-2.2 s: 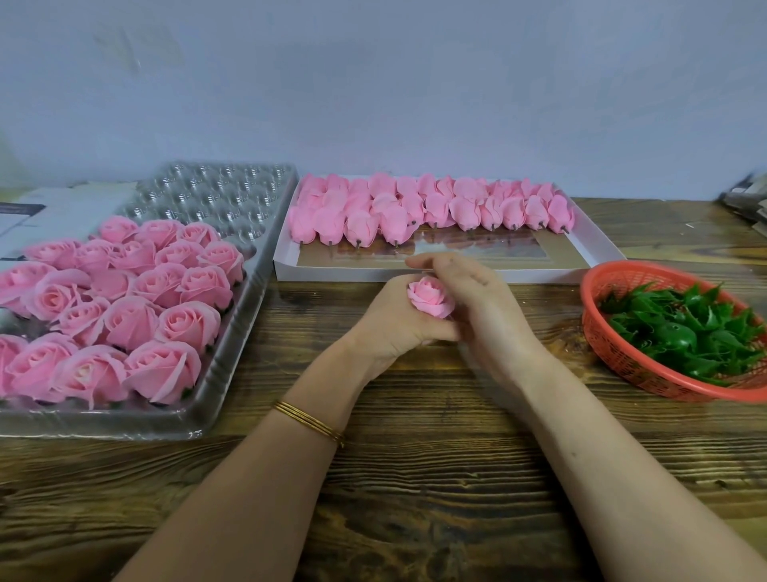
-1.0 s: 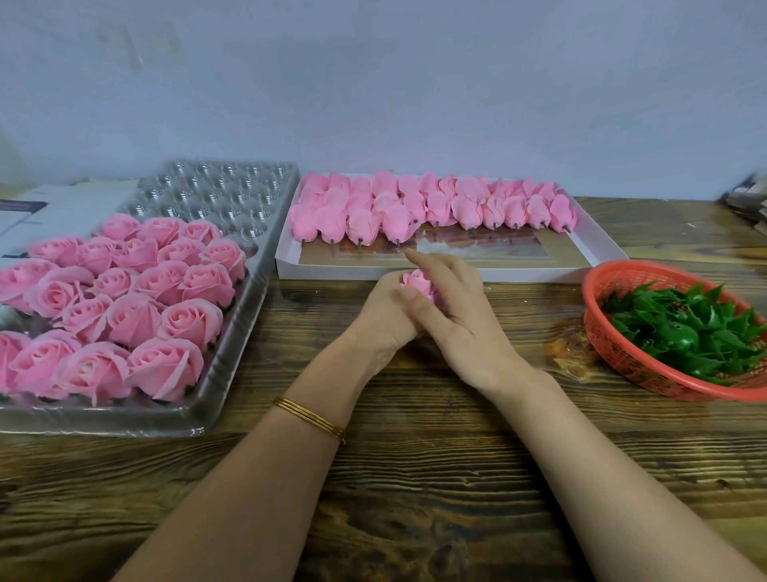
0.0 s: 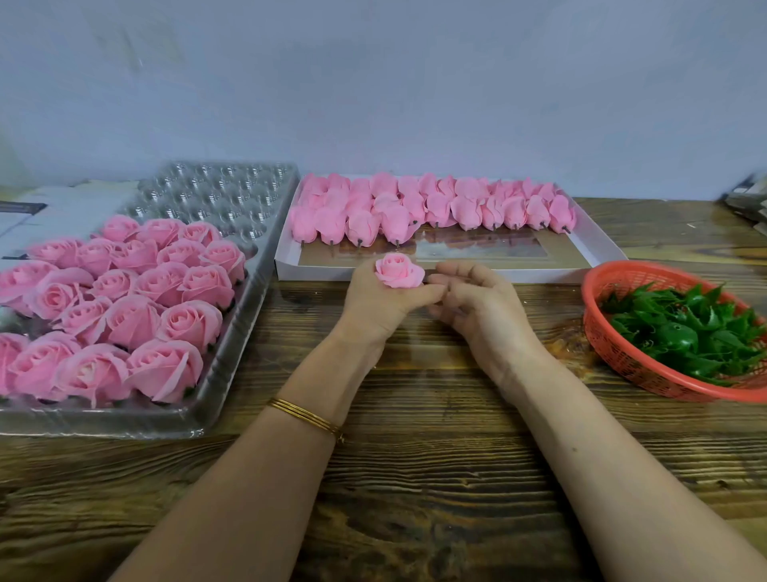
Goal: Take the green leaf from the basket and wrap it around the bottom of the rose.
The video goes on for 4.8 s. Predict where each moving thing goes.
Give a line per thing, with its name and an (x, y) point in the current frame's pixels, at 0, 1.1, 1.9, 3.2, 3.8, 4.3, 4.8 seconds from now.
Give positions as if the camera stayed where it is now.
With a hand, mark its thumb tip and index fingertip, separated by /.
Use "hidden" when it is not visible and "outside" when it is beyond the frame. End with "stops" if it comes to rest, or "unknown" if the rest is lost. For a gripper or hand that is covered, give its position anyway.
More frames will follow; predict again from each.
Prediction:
pink rose: (399, 271) (402, 266) (409, 268) (413, 270) (415, 273) stops
left hand: (445, 295)/(425, 280) (454, 279)/(434, 255) (453, 288)/(443, 256) (433, 271)/(426, 259) (428, 276)/(419, 268) (423, 271)/(422, 262) (427, 279)/(416, 272)
right hand: (441, 304)/(432, 273) (404, 301)/(391, 274) (410, 304)/(392, 276) (407, 313)/(398, 283) (404, 315)/(406, 294) (403, 316)/(410, 284) (402, 315)/(411, 277)

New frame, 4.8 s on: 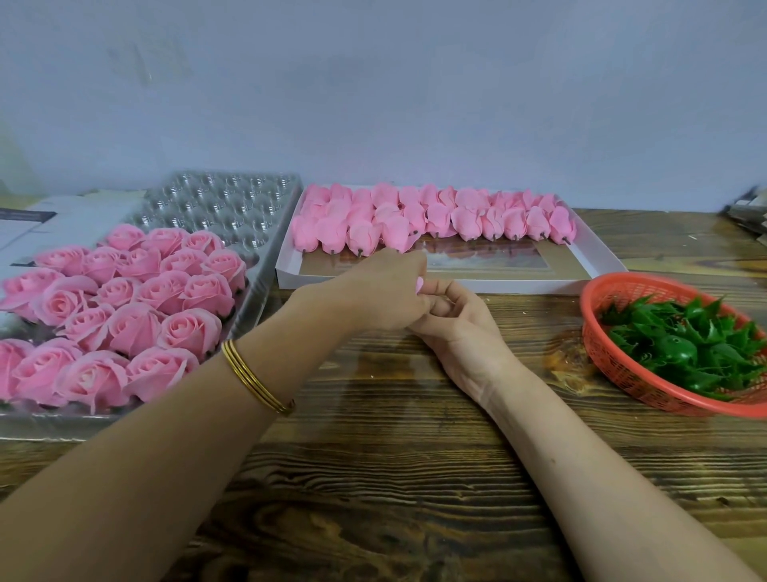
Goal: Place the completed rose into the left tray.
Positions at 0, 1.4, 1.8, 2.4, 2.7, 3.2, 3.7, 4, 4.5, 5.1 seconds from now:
left hand: (425, 290)/(415, 282) (254, 242)/(244, 240) (258, 251)/(244, 250) (264, 242)/(245, 257) (265, 243)/(253, 251) (260, 240)/(262, 250) (264, 252)/(251, 252) (267, 253)/(252, 257) (277, 251)/(256, 251) (273, 225)/(250, 240)
right hand: (400, 325)/(409, 288) (408, 310)/(408, 283) stops

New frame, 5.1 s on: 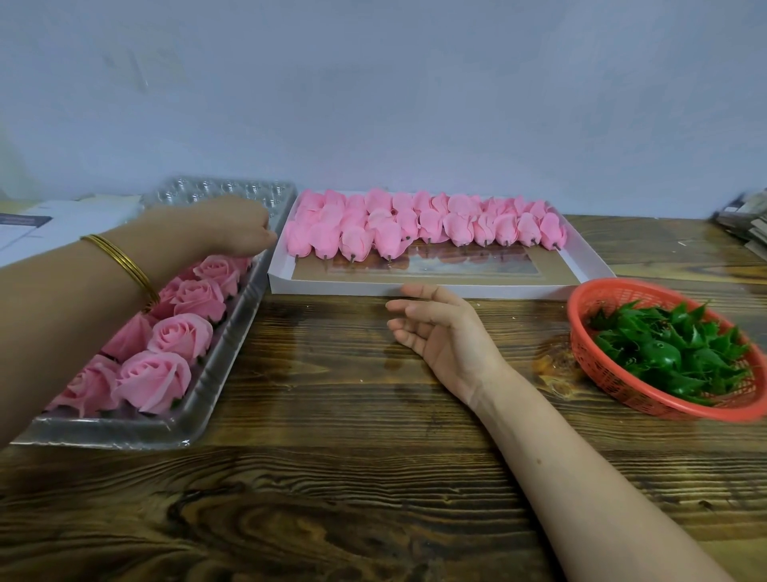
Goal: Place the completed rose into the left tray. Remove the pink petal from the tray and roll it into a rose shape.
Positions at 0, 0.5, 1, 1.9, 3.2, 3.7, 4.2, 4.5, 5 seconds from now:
pink rosebud: (388, 239) (388, 239) (388, 239) (388, 239) (388, 239) (380, 228) (385, 231) (387, 231) (401, 222)
left hand: (266, 230)/(243, 245) (325, 202)/(330, 217) (385, 245)/(391, 258) (370, 275)/(380, 277) (366, 271)/(378, 271) (368, 270)/(377, 272) (367, 270)/(376, 270) (368, 271)/(377, 272) (402, 258)/(402, 273)
right hand: (401, 313)/(398, 290) (401, 311)/(397, 290) (405, 311)/(398, 290) (414, 308)/(407, 292) (392, 239)/(415, 243) (372, 253)/(393, 243) (382, 245)/(394, 238) (384, 235)/(400, 235) (392, 230)/(426, 248)

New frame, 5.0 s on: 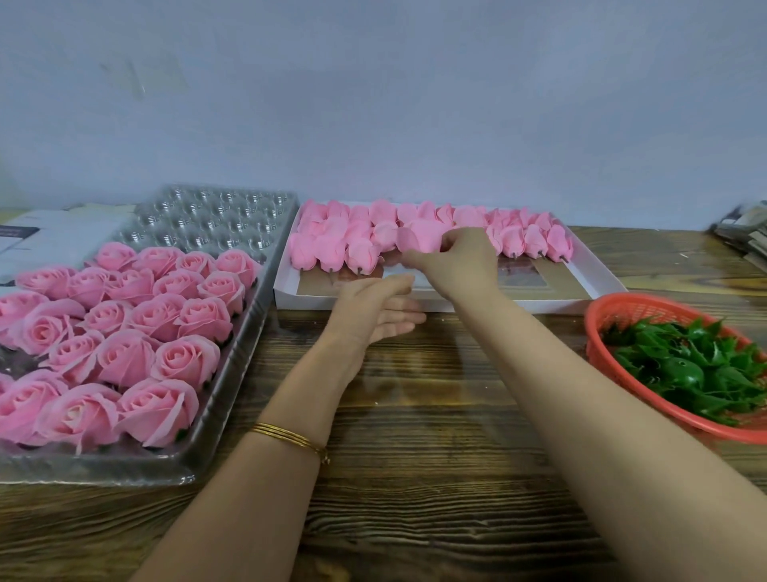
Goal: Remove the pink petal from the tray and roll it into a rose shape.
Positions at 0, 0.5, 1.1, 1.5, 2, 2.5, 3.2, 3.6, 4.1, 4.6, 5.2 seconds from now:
pink rosebud: (421, 239) (428, 294) (429, 313) (427, 317) (421, 311) (428, 324) (437, 341) (410, 312) (413, 310) (414, 311) (424, 316)
left hand: (416, 273)/(413, 288) (454, 304)/(463, 301) (463, 331)/(464, 324) (460, 332)/(460, 331) (453, 323)/(453, 315) (457, 342)/(458, 331) (462, 344)/(465, 347) (432, 296)/(435, 309) (437, 289)/(439, 309) (444, 294)/(439, 310) (451, 317)/(442, 328)
right hand: (403, 244)/(439, 263) (415, 322)/(426, 319) (416, 346)/(460, 305) (419, 352)/(451, 294) (446, 332)/(447, 306) (442, 316)/(444, 331) (453, 333)/(457, 312) (455, 329)/(460, 302) (395, 347)/(412, 327) (400, 337)/(414, 341) (445, 311)/(453, 307)

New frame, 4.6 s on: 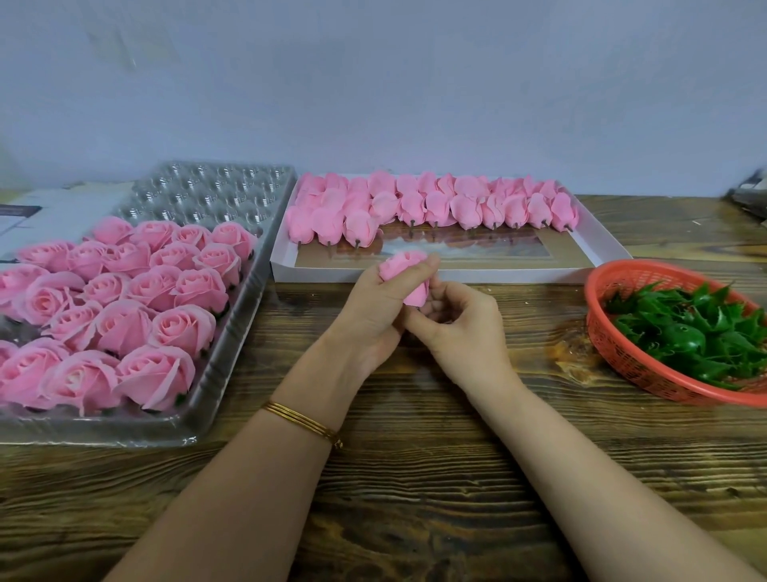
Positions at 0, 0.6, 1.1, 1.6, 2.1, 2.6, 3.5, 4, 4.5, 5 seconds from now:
pink rosebud: (404, 276) (416, 282) (425, 298) (400, 278) (400, 279) (403, 278) (404, 278) (403, 279) (400, 273) (419, 287)
left hand: (439, 262)/(433, 278) (446, 285)/(438, 297) (465, 309)/(460, 306) (436, 271)/(427, 287) (437, 262)/(425, 283) (448, 271)/(439, 274) (444, 274)/(443, 273) (444, 276)/(444, 271) (439, 278)/(437, 272) (455, 291)/(446, 288)
right hand: (395, 307)/(410, 310) (440, 279)/(448, 275) (428, 286)/(437, 280) (432, 298)/(436, 288) (393, 319)/(415, 314) (397, 313)/(399, 321) (399, 315)/(404, 312) (393, 319)/(411, 319) (403, 320)/(406, 313) (427, 274)/(432, 280)

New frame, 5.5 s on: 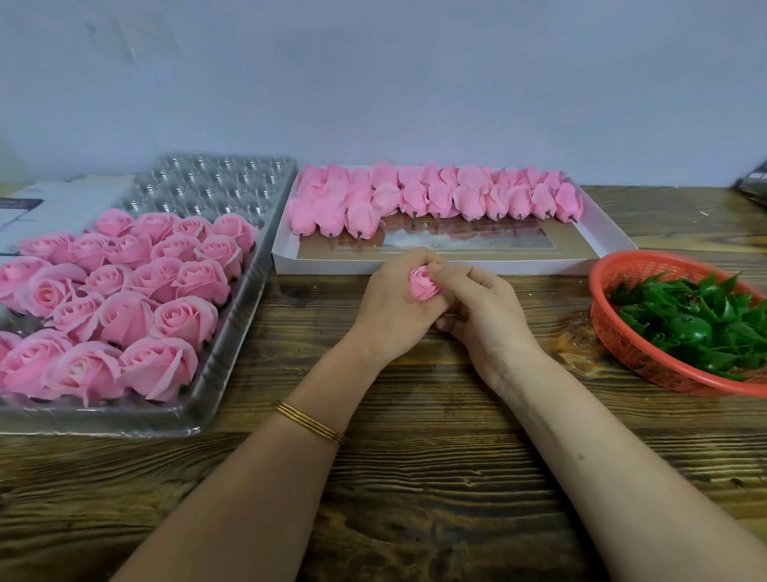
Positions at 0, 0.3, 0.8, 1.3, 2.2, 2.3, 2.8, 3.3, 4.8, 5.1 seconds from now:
pink rosebud: (422, 283) (421, 285) (422, 285) (396, 264) (401, 267) (401, 267) (402, 270) (406, 269) (411, 280) (409, 280)
left hand: (451, 291)/(442, 284) (451, 293)/(450, 284) (452, 295)/(452, 286) (434, 262)/(428, 262) (445, 257)/(439, 255) (445, 256)/(441, 256) (444, 259)/(439, 259) (451, 260)/(445, 267) (452, 258)/(463, 272) (443, 260)/(456, 271)
right hand: (425, 267)/(432, 278) (421, 272)/(424, 279) (422, 273)/(422, 278) (431, 297)/(424, 285) (396, 308)/(412, 312) (399, 304)/(412, 307) (392, 309)/(415, 301) (398, 304)/(412, 307) (428, 270)/(415, 301) (426, 274)/(417, 305)

